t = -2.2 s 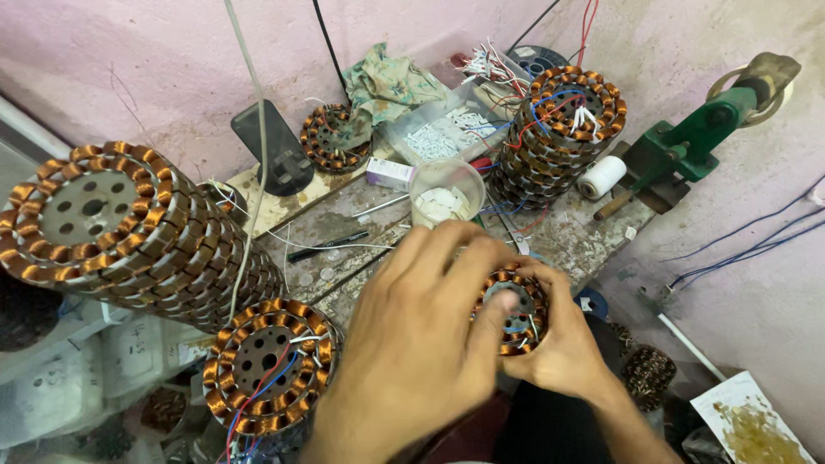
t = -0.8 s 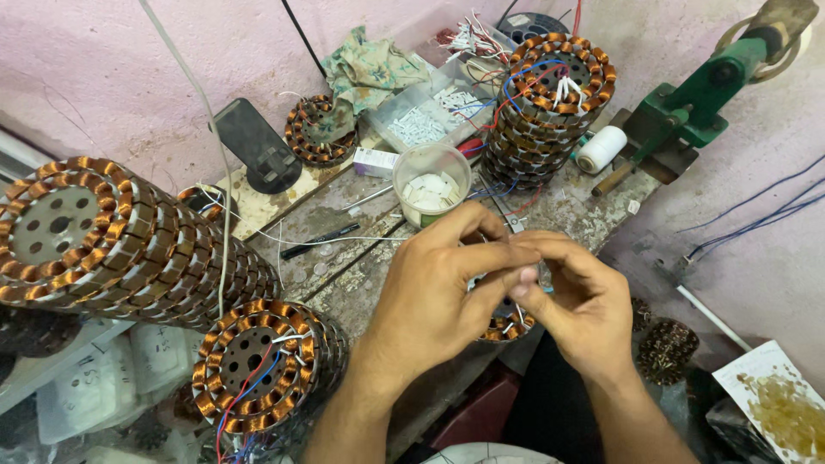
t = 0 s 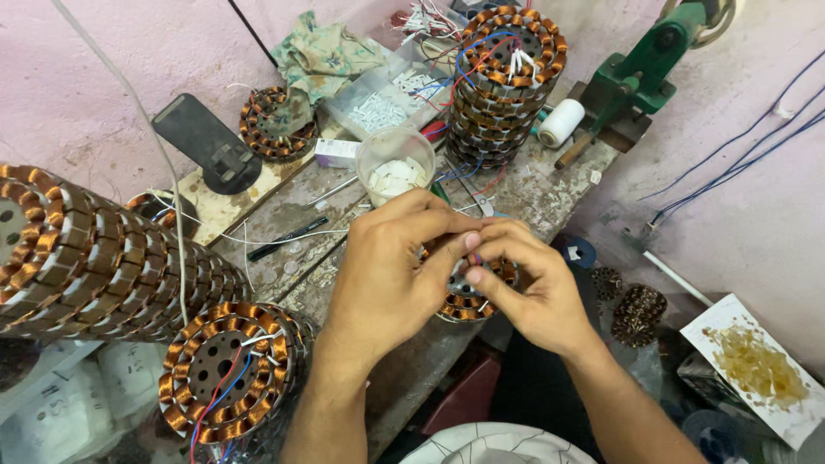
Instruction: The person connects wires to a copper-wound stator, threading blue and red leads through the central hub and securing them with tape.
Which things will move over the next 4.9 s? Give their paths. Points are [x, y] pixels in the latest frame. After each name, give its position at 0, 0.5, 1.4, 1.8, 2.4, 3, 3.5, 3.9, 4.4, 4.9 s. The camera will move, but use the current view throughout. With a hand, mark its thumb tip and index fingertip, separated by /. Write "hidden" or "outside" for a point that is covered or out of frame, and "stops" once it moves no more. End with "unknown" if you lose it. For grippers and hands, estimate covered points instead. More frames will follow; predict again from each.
red and blue lead wires: [474, 258] [440, 244] [406, 266] [395, 273] [402, 274] [412, 274] [421, 274] [413, 267] stops
left hand: [470, 237]/[480, 220] [423, 225]/[439, 189] [466, 297]/[473, 265] [453, 281]/[464, 268] [459, 280]/[466, 265] [469, 287]/[471, 281] [473, 289]/[479, 277] [466, 289]/[474, 279] [473, 288]/[479, 275] [467, 294]/[482, 276]
right hand: [470, 277]/[470, 261] [488, 295]/[488, 267] [494, 296]/[491, 279] [486, 297]/[486, 282] [489, 292]/[493, 280] [484, 298]/[487, 281] stops

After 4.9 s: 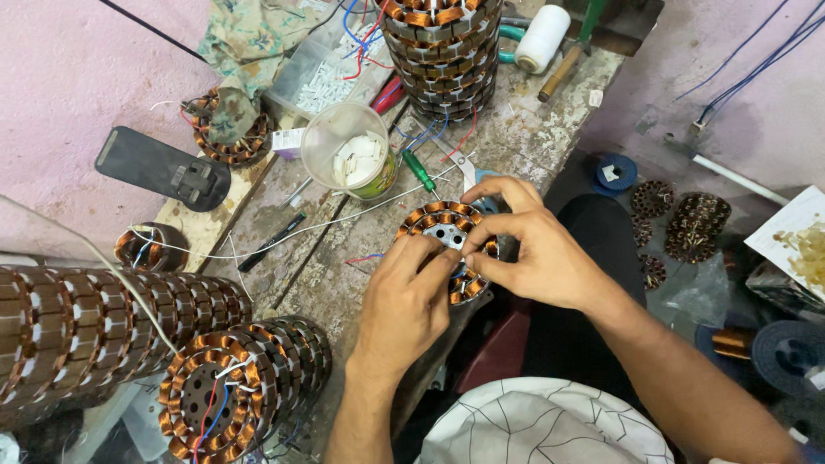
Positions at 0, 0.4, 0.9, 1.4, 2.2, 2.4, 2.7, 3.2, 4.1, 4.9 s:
red and blue lead wires: [384, 256] [383, 254] [379, 265] [381, 250] [385, 240] [382, 241] [381, 243] [382, 244] [351, 257] [362, 261]
left hand: [447, 274]/[457, 253] [449, 278]/[455, 256] [446, 272]/[444, 263] [447, 270]/[451, 257] [449, 268]/[454, 255] [452, 272]/[455, 258] [452, 269]/[450, 265] [453, 269]/[452, 264] [432, 289]/[427, 278] [430, 284]/[434, 265]
right hand: [474, 266]/[469, 251] [473, 267]/[468, 251] [477, 266]/[470, 252] [476, 266]/[469, 252] [481, 268]/[474, 251] [483, 265]/[473, 249] [477, 265]/[473, 252] [484, 255]/[472, 235] [469, 273]/[462, 259] [471, 273]/[464, 256]

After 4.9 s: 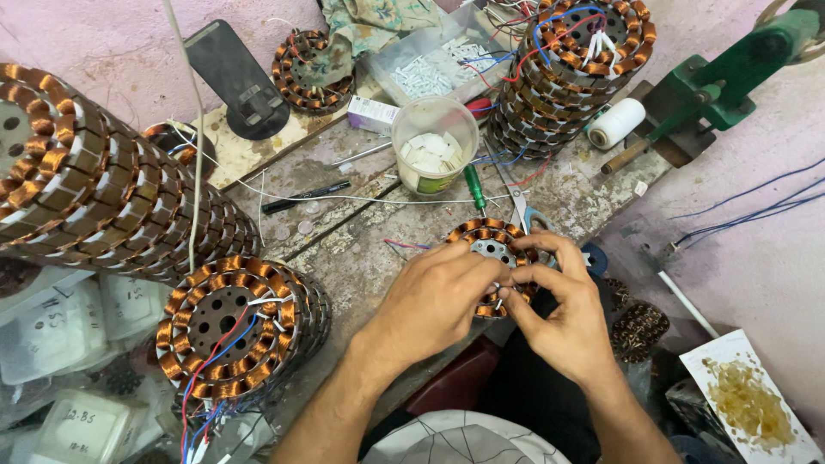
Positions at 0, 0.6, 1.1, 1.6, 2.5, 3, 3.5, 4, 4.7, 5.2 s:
red and blue lead wires: [425, 247] [438, 236] [429, 248] [433, 243] [412, 256] [396, 266] [478, 254] [472, 251] [453, 244] [429, 242]
left hand: [482, 292]/[496, 275] [478, 293]/[478, 285] [478, 300]/[481, 288] [482, 299]/[487, 293] [487, 309]/[495, 266] [501, 340]/[487, 206] [468, 300]/[475, 288] [469, 309]/[477, 300] [479, 315]/[487, 306] [495, 323]/[497, 312]
right hand: [506, 297]/[508, 280] [505, 299]/[508, 280] [506, 296]/[506, 284] [524, 304]/[517, 278] [487, 311]/[501, 282] [469, 293]/[481, 279] [503, 314]/[517, 295] [499, 311]/[508, 303] [496, 314]/[506, 302] [502, 341]/[549, 237]

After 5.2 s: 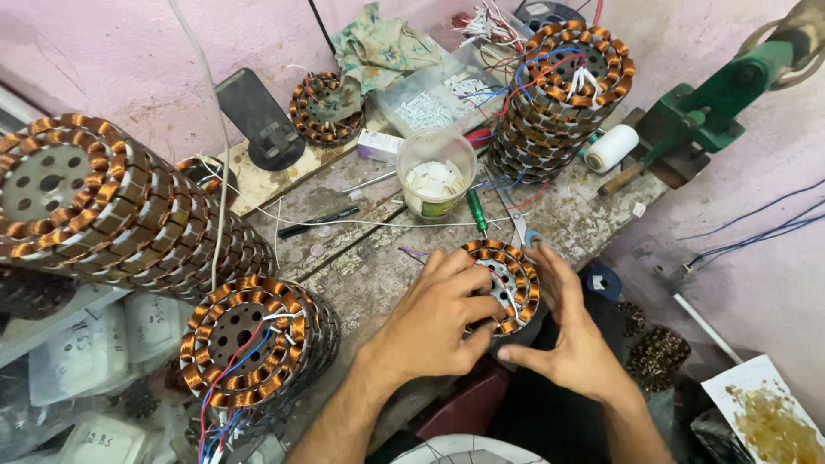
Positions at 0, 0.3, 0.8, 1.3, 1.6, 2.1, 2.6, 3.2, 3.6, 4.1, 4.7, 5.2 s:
red and blue lead wires: [427, 255] [431, 259] [456, 270] [494, 251] [498, 276] [488, 289] [498, 295] [493, 278] [486, 274] [488, 272] [521, 294] [535, 314]
left hand: [491, 332]/[493, 321] [501, 331]/[500, 320] [485, 282]/[446, 296] [487, 292]/[479, 275] [509, 295]/[481, 265] [474, 286]/[470, 277] [494, 303]/[492, 291] [486, 293]/[486, 281] [481, 278]/[476, 270] [480, 277]/[478, 268] [512, 305]/[512, 285] [532, 317]/[529, 302]
right hand: [501, 352]/[542, 251] [491, 345]/[547, 243] [517, 321]/[533, 261] [508, 256]/[495, 215] [516, 281]/[520, 258] [501, 303]/[507, 279] [511, 304]/[512, 286] [499, 294]/[508, 283] [505, 287]/[513, 269] [503, 280]/[508, 263] [537, 299]/[538, 285] [556, 309]/[555, 296]

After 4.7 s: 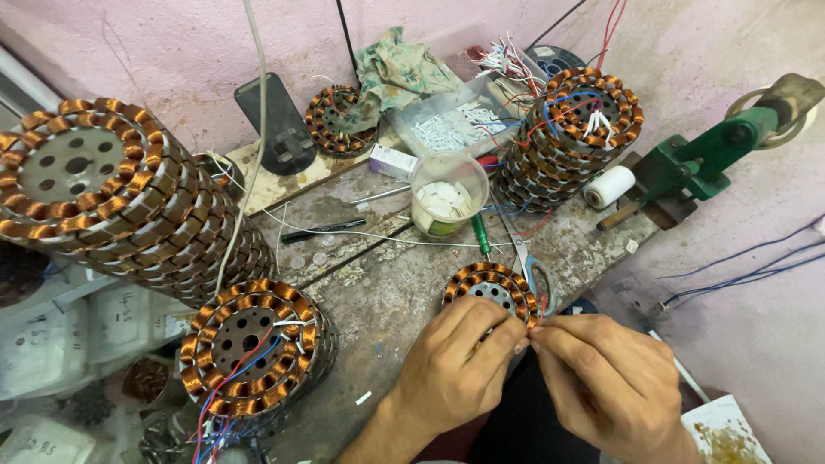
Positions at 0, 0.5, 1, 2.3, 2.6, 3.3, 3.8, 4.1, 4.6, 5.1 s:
red and blue lead wires: [530, 333] [543, 353] [535, 357] [507, 355] [525, 349] [516, 368] [508, 377] [528, 362] [520, 358] [495, 352]
left hand: [516, 343]/[519, 323] [536, 357]/[535, 341] [528, 353]/[522, 351] [522, 356]/[521, 343] [525, 355]/[524, 336] [521, 368]/[522, 355] [524, 370]/[525, 361] [525, 360]/[526, 357] [517, 355]/[523, 347] [510, 349]/[513, 345]
right hand: [540, 338]/[545, 326] [557, 350]/[560, 338] [544, 358]/[553, 353] [540, 352]/[545, 344] [539, 357]/[543, 341] [536, 373]/[542, 359] [537, 370]/[544, 357] [541, 366]/[549, 350] [522, 361]/[520, 364] [536, 357]/[543, 347]

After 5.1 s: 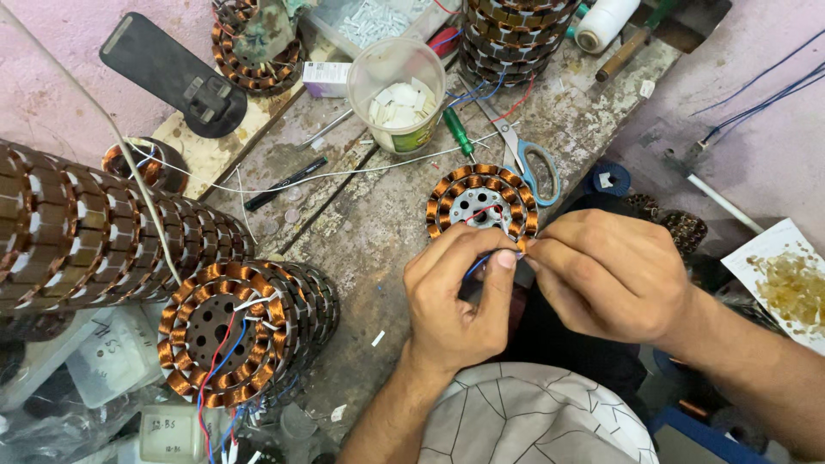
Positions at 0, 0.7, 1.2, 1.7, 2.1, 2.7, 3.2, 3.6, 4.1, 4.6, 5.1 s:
red and blue lead wires: [487, 259] [522, 245] [523, 245] [521, 245] [471, 226] hidden hidden hidden [464, 239] [544, 257] [546, 259]
small red insulating sleeve: hidden hidden hidden hidden hidden hidden hidden hidden hidden [568, 241] [558, 256]
left hand: [503, 251]/[505, 245] [512, 256]/[510, 239] [527, 269]/[530, 246] [525, 270]/[528, 246] [489, 212]/[485, 201] [461, 216]/[458, 212] [482, 228]/[476, 225] [470, 227]/[463, 227] [467, 242]/[461, 231] [532, 261]/[528, 255] [544, 268]/[541, 253]
right hand: [536, 249]/[538, 238] [539, 250]/[539, 240] [557, 246]/[560, 239] [567, 246]/[559, 225] [541, 163]/[506, 120] outside outside outside [472, 110]/[457, 110] [589, 254]/[595, 229] [582, 265]/[572, 246]

